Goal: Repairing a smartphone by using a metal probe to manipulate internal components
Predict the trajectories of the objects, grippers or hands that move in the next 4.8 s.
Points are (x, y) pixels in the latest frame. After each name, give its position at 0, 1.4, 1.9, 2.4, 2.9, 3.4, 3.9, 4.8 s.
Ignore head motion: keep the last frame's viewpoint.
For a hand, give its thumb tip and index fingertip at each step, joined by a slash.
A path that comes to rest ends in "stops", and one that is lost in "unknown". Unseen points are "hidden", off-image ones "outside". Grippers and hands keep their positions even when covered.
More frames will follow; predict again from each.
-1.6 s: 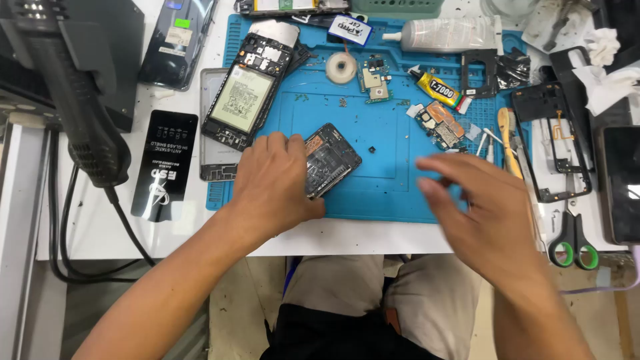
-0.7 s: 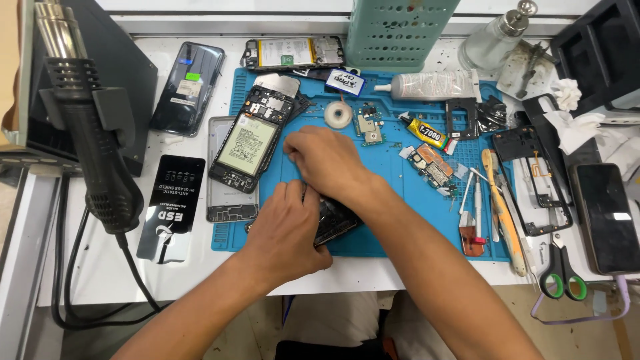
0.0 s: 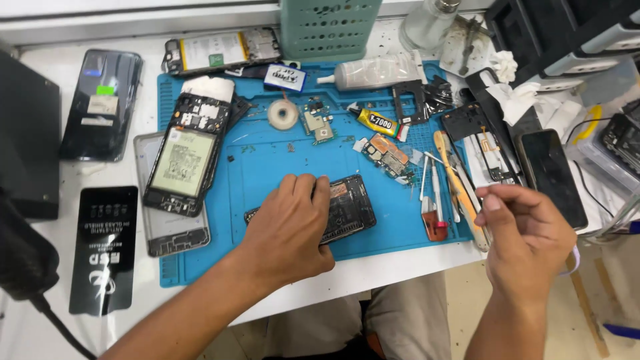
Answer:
metal tweezers: (468, 180) (475, 200) (561, 242) (462, 255) (435, 267) (523, 279) (628, 216) (606, 209)
opened smartphone with orange strip: (312, 217) (322, 219) (321, 217) (322, 217) stops
left hand: (319, 244)/(324, 182) (328, 247)/(336, 185) (325, 245)/(334, 193) (326, 247)/(334, 192) (329, 247)/(335, 191) (329, 248)/(340, 192) stops
right hand: (492, 196)/(495, 190) (501, 234)/(498, 235) (524, 271)/(527, 270) (412, 238)/(429, 234) (400, 239)/(407, 233) (473, 263)/(475, 257) (593, 248)/(601, 208) (547, 224)/(602, 205)

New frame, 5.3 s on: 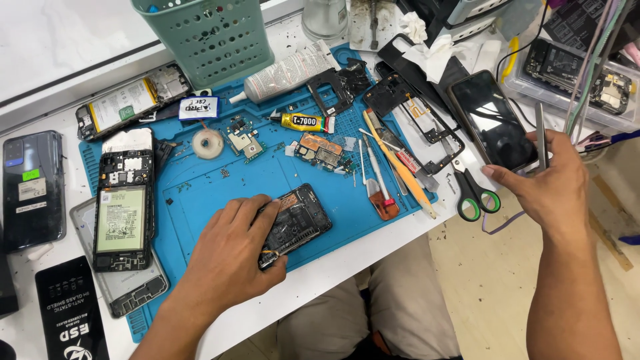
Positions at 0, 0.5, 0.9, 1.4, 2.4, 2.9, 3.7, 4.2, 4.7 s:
metal tweezers: (541, 138) (543, 139) (540, 142) (535, 145) (585, 211) (475, 200) (382, 242) stops
left hand: (283, 260)/(280, 203) (283, 259)/(281, 203) (283, 260)/(279, 203) (283, 260)/(280, 202) (283, 260)/(278, 203) (280, 259)/(275, 209) (293, 256)/(274, 211) stops
right hand: (489, 169)/(530, 144) (489, 170)/(527, 141) (488, 171)/(522, 142) (491, 169)/(521, 142) (601, 184)/(576, 175) (509, 190)/(478, 187) (343, 227)/(355, 228) (338, 234)/(344, 224) (339, 231)/(348, 222)

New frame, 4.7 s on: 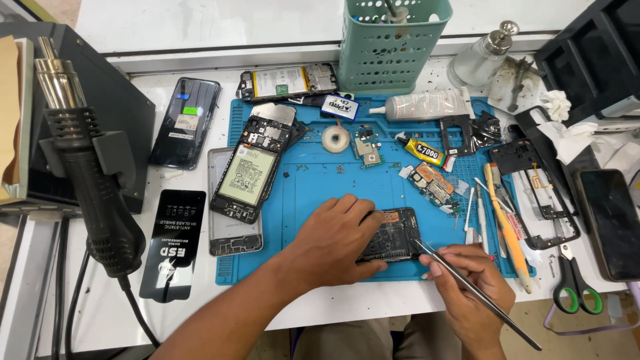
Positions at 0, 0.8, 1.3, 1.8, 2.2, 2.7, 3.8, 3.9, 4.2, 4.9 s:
metal tweezers: (477, 294) (477, 290) (478, 286) (482, 289) (485, 289) (487, 287) (472, 306) (473, 305) (482, 309) (483, 306)
left hand: (385, 267)/(381, 218) (384, 268)/(393, 216) (373, 264)/(372, 214) (379, 266)/(375, 222) (379, 268)/(367, 226) (382, 266)/(378, 229) (392, 274)/(387, 207) (390, 269)/(384, 207) (393, 263)/(389, 202) (443, 344)/(437, 309)
right hand: (434, 264)/(447, 259) (442, 263)/(447, 258) (451, 263)/(456, 257) (455, 264)/(455, 259) (461, 263)/(454, 255) (458, 258)/(462, 258) (445, 272)/(448, 275) (445, 273)/(456, 278) (458, 275)/(468, 281) (452, 268)/(454, 275)

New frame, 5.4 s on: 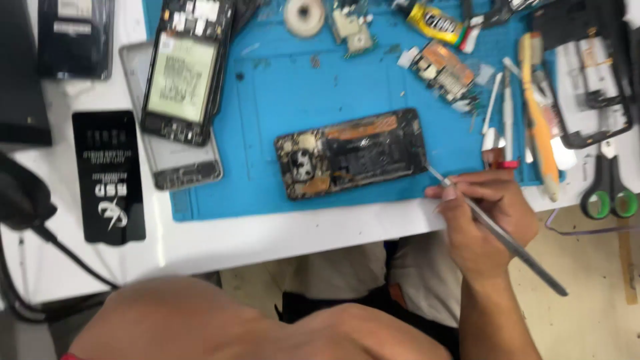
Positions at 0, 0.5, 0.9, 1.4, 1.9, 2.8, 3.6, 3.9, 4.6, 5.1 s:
metal tweezers: (497, 231) (502, 240) (500, 238) (495, 245) (481, 240) (483, 236) (479, 231) (484, 226) (506, 230) (495, 236)
left hand: outside/(458, 349) (457, 333)/(458, 331) (479, 351)/(482, 356) (411, 177)/(398, 132) (417, 185)/(389, 122) (414, 187)/(393, 118) (413, 187)/(395, 123) (410, 189)/(400, 117) (411, 196)/(403, 117) (414, 193)/(400, 120)
right hand: (451, 184)/(461, 193) (454, 187)/(462, 197) (455, 193)/(465, 199) (456, 196)/(464, 204) (448, 194)/(457, 204) (447, 189)/(456, 196) (445, 186)/(452, 191) (447, 188)/(455, 188) (460, 183)/(471, 195) (451, 190)/(461, 203)

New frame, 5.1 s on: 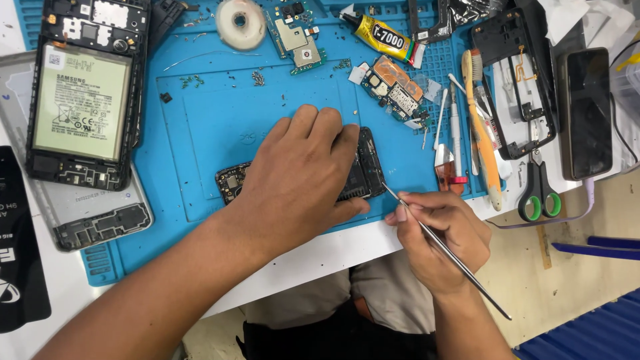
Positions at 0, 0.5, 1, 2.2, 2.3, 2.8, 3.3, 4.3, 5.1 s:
metal tweezers: (447, 251) (445, 251) (442, 248) (452, 248) (450, 246) (446, 247) (434, 248) (429, 251) (443, 246)
right hand: (402, 206)/(413, 218) (402, 206)/(414, 216) (401, 204)/(410, 212) (406, 202)/(418, 210) (400, 203)/(414, 208) (400, 204)/(413, 210) (395, 194)/(407, 207) (394, 195)/(402, 210) (400, 203)/(414, 208)

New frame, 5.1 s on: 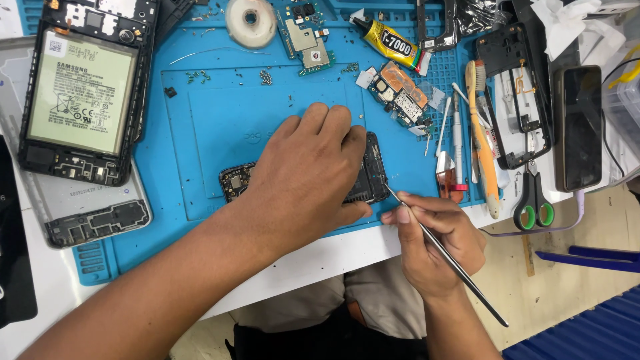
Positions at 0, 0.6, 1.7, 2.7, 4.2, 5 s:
metal tweezers: (446, 254) (432, 256) (425, 254) (454, 266) (455, 262) (462, 263)
left hand: (366, 208)/(346, 143) (366, 208)/(346, 143) (365, 212)/(383, 156) (382, 173)/(377, 181) (382, 203)/(379, 211) (366, 270)/(349, 278)
right hand: (404, 209)/(417, 215) (398, 200)/(406, 213) (395, 205)/(405, 211) (416, 215)/(425, 218) (421, 215)/(431, 216) (427, 214)/(438, 218)

